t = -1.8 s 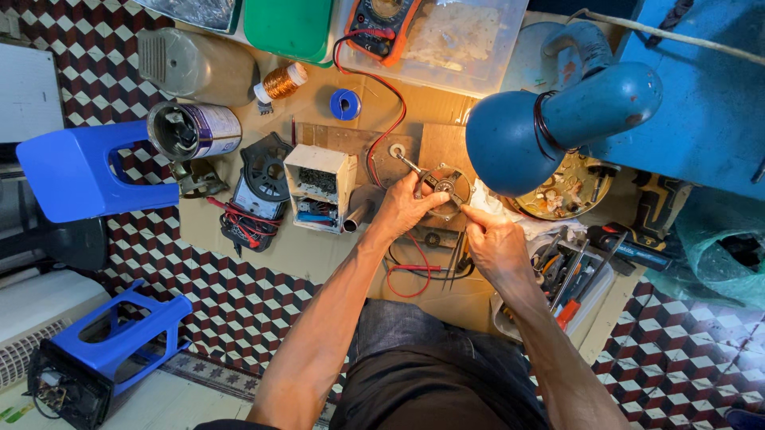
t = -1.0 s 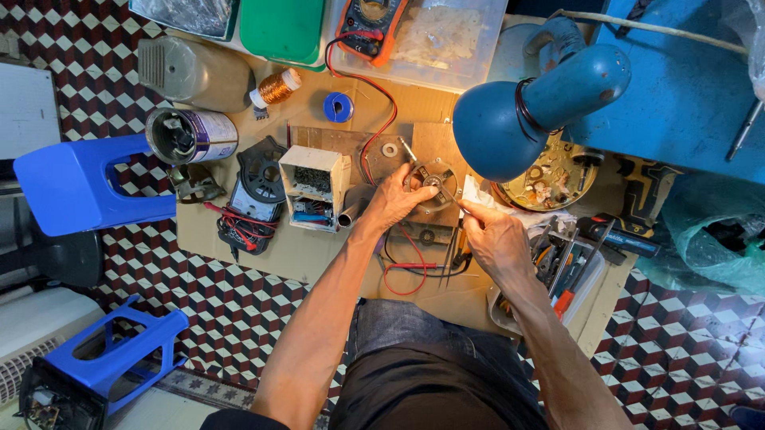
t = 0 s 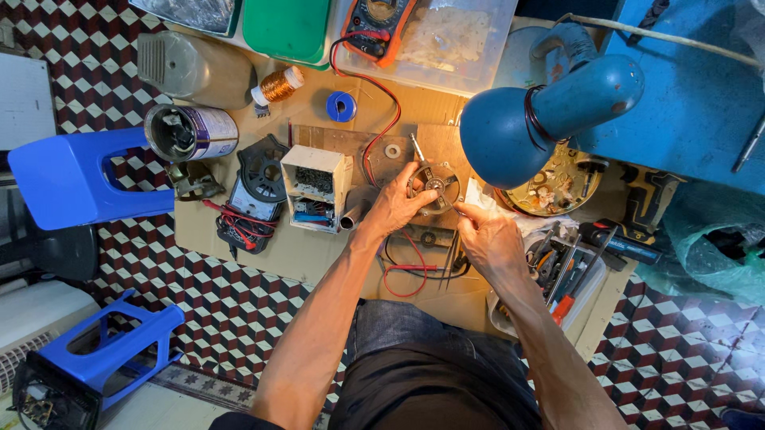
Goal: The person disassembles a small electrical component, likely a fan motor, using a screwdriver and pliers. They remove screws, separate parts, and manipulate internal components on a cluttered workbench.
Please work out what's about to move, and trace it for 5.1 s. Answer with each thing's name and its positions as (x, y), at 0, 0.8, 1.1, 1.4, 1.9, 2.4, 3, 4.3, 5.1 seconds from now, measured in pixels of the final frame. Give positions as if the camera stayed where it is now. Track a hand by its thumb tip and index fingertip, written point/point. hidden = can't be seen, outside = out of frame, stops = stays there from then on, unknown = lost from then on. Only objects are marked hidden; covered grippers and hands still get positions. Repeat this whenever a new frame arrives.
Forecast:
round metal fan motor end housing with protruding pin: (434, 188) (440, 206) (442, 207) (443, 204) (441, 203) (440, 204) (440, 205) (443, 209) (444, 210)
thin metal hand tool: (452, 205) (461, 204) (462, 203) (464, 204) (462, 221) (461, 222) stops
left hand: (435, 194)/(430, 165) (445, 214)/(438, 180) (445, 215)/(440, 181) (448, 209)/(437, 183) (444, 211)/(438, 179) (444, 212)/(439, 179) (443, 212)/(438, 181) (446, 217)/(442, 186) (446, 217)/(442, 186)
right hand: (469, 218)/(457, 207) (469, 199)/(475, 197) (471, 196)/(477, 194) (469, 206)/(478, 197) (482, 247)/(477, 227) (479, 241)/(472, 227) (476, 243)/(465, 228) (476, 248)/(466, 227) (472, 242)/(464, 228)

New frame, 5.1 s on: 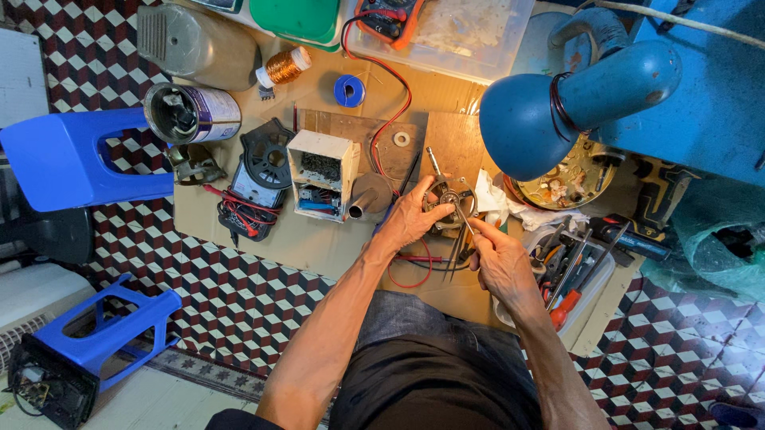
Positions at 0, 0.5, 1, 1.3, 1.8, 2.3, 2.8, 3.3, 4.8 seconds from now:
round metal fan motor end housing with protruding pin: (449, 201) (450, 201) (450, 202) (449, 202) (448, 203) (448, 198) (445, 193) (442, 196) (423, 180)
thin metal hand tool: (465, 219) (464, 219) (463, 219) (463, 220) (459, 216) (458, 212) (455, 206) (457, 208) (538, 194)
left hand: (452, 208)/(448, 176) (453, 209)/(450, 177) (454, 208)/(449, 176) (453, 209)/(449, 176) (451, 208)/(449, 176) (449, 206)/(442, 176) (448, 199)/(435, 181) (445, 201)/(433, 183) (427, 181)/(420, 166)
right hand: (478, 234)/(469, 220) (477, 234)/(468, 220) (476, 235)/(466, 221) (473, 234)/(464, 220) (469, 227)/(463, 216) (467, 222)/(459, 212) (467, 217)/(457, 208) (469, 219)/(460, 209) (544, 231)/(555, 202)

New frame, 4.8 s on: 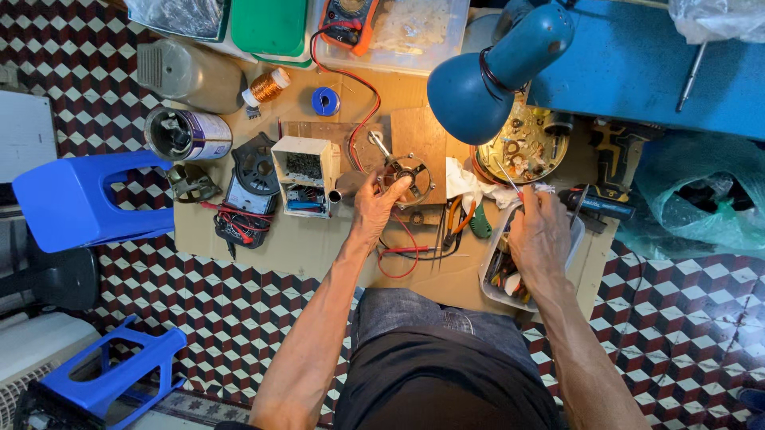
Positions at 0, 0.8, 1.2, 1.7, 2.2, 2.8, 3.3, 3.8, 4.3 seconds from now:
round metal fan motor end housing with protruding pin: (404, 180) (376, 243) (383, 242) (420, 188) (423, 185) (427, 186) (431, 192) stops
long shiny steel rod: (543, 243) (543, 243) (547, 216) (475, 235) (463, 217) (460, 211) (460, 220) (465, 224) (459, 227)
left hand: (407, 179)/(401, 169) (379, 244)/(383, 237) (385, 240)/(385, 227) (420, 199)/(422, 173) (418, 194)/(420, 167) (417, 191)/(424, 162) (422, 196)/(431, 170) (423, 195)/(426, 170) (427, 196)/(433, 173)
right hand: (521, 214)/(527, 186) (476, 264)/(474, 260) (542, 224)/(549, 225) (489, 241)/(485, 230) (470, 225)/(469, 214) (468, 224)/(468, 218) (470, 232)/(468, 230) (475, 233)/(476, 231) (466, 233)/(469, 227)

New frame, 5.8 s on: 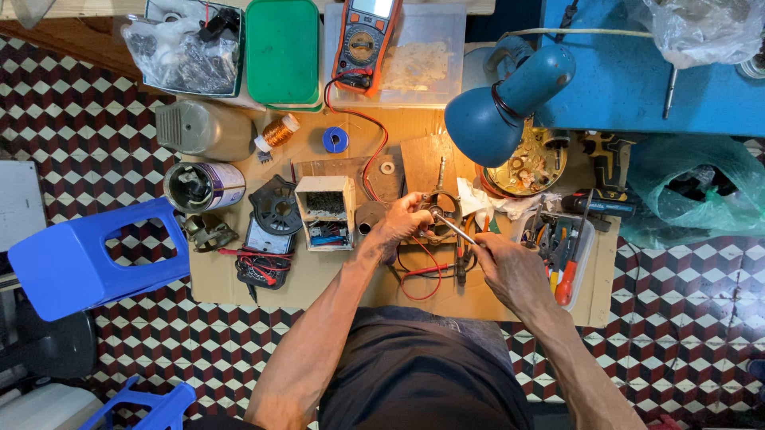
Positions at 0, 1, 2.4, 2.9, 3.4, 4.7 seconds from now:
long shiny steel rod: (477, 245) (475, 246) (523, 228) (519, 214) (509, 211) (493, 233)
left hand: (431, 216)/(433, 203) (437, 222)/(443, 197) (429, 212)/(430, 198) (433, 219)/(435, 198) (438, 220)/(441, 204) (453, 223)/(446, 205)
right hand: (476, 250)/(478, 248) (470, 244)/(473, 245) (523, 244)/(513, 237) (517, 211)/(521, 208) (501, 207)/(504, 203) (469, 228)/(468, 221)

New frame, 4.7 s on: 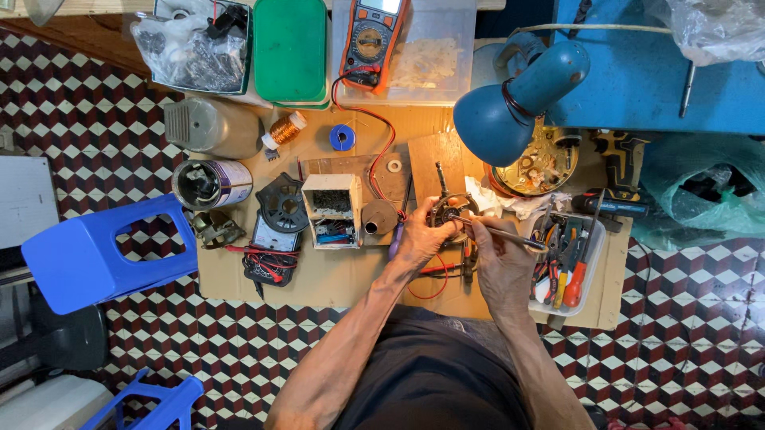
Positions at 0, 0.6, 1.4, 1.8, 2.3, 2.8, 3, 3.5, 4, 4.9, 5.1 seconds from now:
long shiny steel rod: (501, 233) (492, 237) (502, 233) (503, 235) (555, 233) (480, 236) (490, 233) (486, 232) (481, 233) (490, 243) (557, 255)
left hand: (460, 222)/(453, 204) (460, 222)/(454, 205) (462, 225)/(457, 208) (463, 226)/(456, 209) (448, 219)/(453, 205) (451, 202)/(456, 198) (455, 203)/(461, 190) (453, 204)/(455, 192) (445, 208)/(449, 196) (449, 220)/(453, 198) (450, 214)/(449, 194)
right hand: (477, 227)/(475, 220) (469, 232)/(474, 223) (472, 228)/(476, 224) (472, 230)/(477, 224) (545, 223)/(524, 224) (469, 212)/(462, 223) (477, 210)/(466, 218) (470, 211)/(465, 218) (468, 211)/(459, 224) (485, 219)/(470, 227) (575, 238)/(550, 246)

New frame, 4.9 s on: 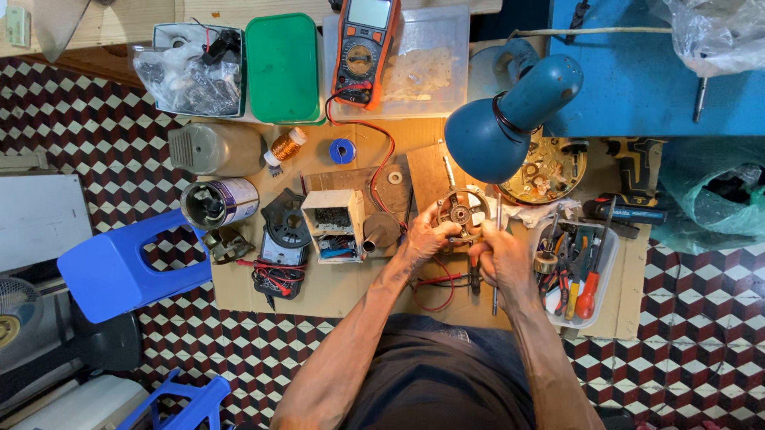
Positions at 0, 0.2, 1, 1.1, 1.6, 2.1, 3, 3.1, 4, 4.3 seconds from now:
round metal fan motor end housing with protruding pin: (461, 215) (459, 211) (456, 214) (459, 217) (458, 219) (459, 220) (445, 208) (443, 208) (258, 253) (295, 250)
long shiny steel rod: (497, 251) (567, 264) (514, 232) (505, 232) (503, 238) (497, 236) (592, 273) (597, 266) hidden hidden
left hand: (456, 226)/(460, 203) (457, 220)/(456, 199) (455, 219)/(453, 197) (456, 224)/(452, 201) (458, 224)/(456, 205) (461, 226)/(460, 218) (434, 203)/(448, 203) (439, 205)/(448, 205) (251, 250)/(252, 242) (282, 251)/(289, 237)
right hand: (491, 226)/(476, 235) (586, 246)/(559, 255) (503, 227)/(496, 219) (491, 229)/(488, 222) (487, 233)/(482, 227) (481, 235)/(480, 228) (582, 252)/(596, 264) (586, 254)/(602, 258) (454, 233)/(467, 223) (457, 230)/(467, 222)

